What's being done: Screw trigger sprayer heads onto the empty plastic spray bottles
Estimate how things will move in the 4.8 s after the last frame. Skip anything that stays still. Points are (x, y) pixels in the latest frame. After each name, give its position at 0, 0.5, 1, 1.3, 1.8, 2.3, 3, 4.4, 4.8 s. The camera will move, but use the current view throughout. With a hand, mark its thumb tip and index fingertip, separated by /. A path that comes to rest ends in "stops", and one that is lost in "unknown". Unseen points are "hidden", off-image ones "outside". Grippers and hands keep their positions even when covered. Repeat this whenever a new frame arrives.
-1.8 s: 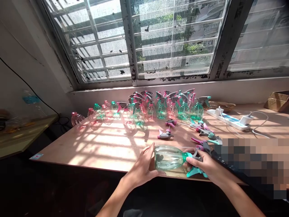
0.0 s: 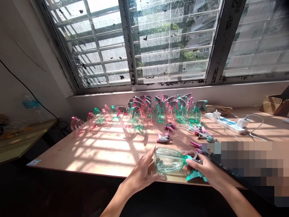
left hand: (160, 177)/(154, 146) (159, 177)/(152, 145) (161, 181)/(153, 145) (160, 177)/(155, 148) (158, 176)/(155, 147) (160, 179)/(156, 148) (155, 173)/(154, 148) (158, 176)/(156, 149) (158, 178)/(154, 147)

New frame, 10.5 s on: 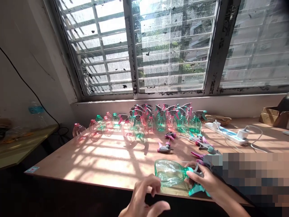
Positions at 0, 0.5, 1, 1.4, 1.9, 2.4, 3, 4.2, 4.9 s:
left hand: outside/(170, 204) (164, 180)/(163, 165) (160, 191)/(157, 156) (160, 188)/(155, 154) (161, 187)/(155, 155) (163, 190)/(158, 156) (162, 194)/(157, 156) (157, 186)/(155, 154) (158, 192)/(153, 155)

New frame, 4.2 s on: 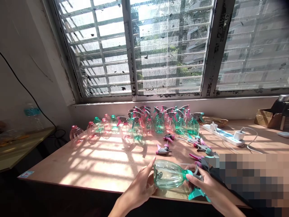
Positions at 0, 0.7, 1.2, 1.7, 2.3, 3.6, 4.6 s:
left hand: (156, 190)/(153, 157) (157, 195)/(152, 157) (160, 197)/(154, 158) (159, 195)/(154, 157) (159, 192)/(154, 158) (159, 195)/(154, 158) (160, 194)/(152, 157)

